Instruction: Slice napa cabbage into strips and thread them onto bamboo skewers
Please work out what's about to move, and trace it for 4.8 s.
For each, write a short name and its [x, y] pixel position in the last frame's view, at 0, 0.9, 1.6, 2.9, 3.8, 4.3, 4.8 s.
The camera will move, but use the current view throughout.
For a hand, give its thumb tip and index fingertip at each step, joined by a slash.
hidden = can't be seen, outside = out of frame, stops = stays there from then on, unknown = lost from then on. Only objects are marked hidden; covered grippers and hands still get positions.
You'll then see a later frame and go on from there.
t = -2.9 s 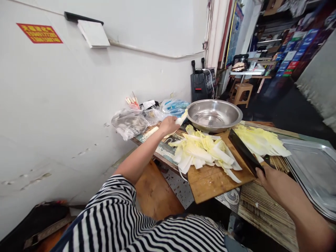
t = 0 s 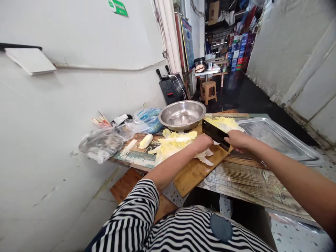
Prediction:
cleaver with wooden handle: [217, 135] [219, 136] [229, 133] [217, 135] [225, 138] hidden hidden
yellow-white cabbage leaf: hidden [193, 135] [211, 135] [210, 139] hidden hidden hidden
small yellow-tipped cabbage leaf: [167, 133] [167, 133] [167, 133] [167, 133] [167, 133] [166, 130] [162, 120]
left hand: [210, 141]/[210, 144] [187, 142]/[186, 138] [214, 134]/[209, 138] [212, 149]/[211, 150] [169, 138]/[173, 138] [165, 134]/[164, 133] [157, 123]/[155, 116]
right hand: [225, 138]/[229, 146] [228, 141]/[232, 148] [238, 140]/[239, 148] [227, 141]/[232, 151] [234, 141]/[236, 147] unknown

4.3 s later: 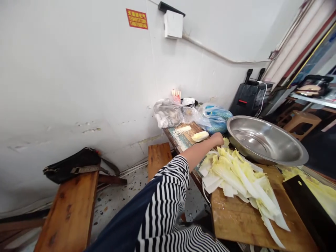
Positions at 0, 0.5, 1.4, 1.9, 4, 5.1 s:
cleaver with wooden handle: hidden hidden [307, 215] [306, 219] outside hidden
small yellow-tipped cabbage leaf: [225, 143] [237, 135] [290, 214] [290, 217] hidden hidden
left hand: [221, 146]/[221, 143] [232, 135]/[233, 125] [282, 209]/[281, 208] [281, 210]/[281, 211] [203, 189]/[208, 174] [205, 186]/[206, 171]

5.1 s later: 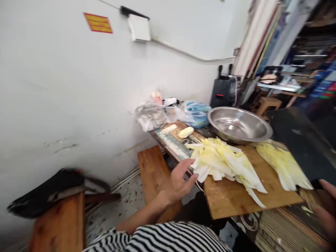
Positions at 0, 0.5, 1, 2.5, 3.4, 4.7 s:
cleaver with wooden handle: hidden [205, 135] [207, 138] [181, 134] stops
small napa cabbage heart: [185, 132] [185, 132] [187, 129] [173, 123] [173, 126] [173, 126]
left hand: [194, 173]/[194, 161] [181, 148]/[183, 149] [186, 134]/[187, 127] [173, 127]/[173, 118] unknown

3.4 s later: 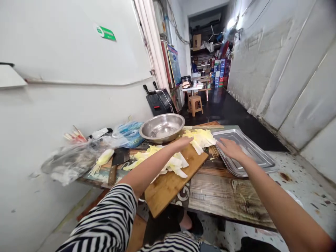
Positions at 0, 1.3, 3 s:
rectangular steel tray: [246, 150] [246, 150] [191, 121]
stack of steel trays: [246, 153] [246, 153] [191, 125]

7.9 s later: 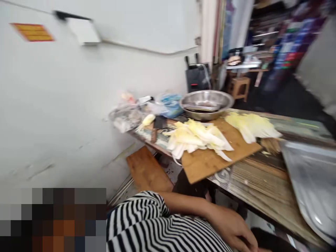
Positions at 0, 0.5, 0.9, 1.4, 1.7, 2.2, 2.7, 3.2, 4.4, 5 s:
bamboo skewer: hidden hidden hidden hidden hidden [274, 146] [259, 179] [266, 178] [283, 230] [282, 232]
pale napa cabbage strip: hidden hidden hidden hidden hidden [218, 152] [224, 156] [236, 161] [254, 219] [255, 211]
left hand: outside [159, 145]/[159, 147] [145, 132]/[149, 132] [135, 147]/[138, 142] [137, 155]/[141, 150] [169, 151]/[174, 147] [221, 156]/[223, 159] [234, 143]/[232, 144] [269, 205]/[262, 207] [271, 208]/[260, 208]

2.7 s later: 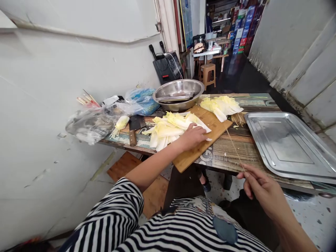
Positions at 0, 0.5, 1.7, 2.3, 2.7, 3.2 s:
bamboo skewer: [235, 149] [240, 147] [256, 181] [256, 183] [259, 185] [262, 189]
pale napa cabbage strip: [206, 139] [214, 139] [236, 181] [235, 174] [234, 176] [237, 176]
left hand: [203, 139]/[206, 141] [210, 124]/[209, 126] [244, 167]/[240, 170] [245, 168]/[239, 171] [246, 170]/[244, 179] [252, 173]/[248, 182]
right hand: [244, 171]/[240, 165] [243, 172]/[237, 170] [272, 207]/[263, 185] [272, 207]/[263, 189] [279, 208]/[265, 187] [283, 209]/[269, 196]

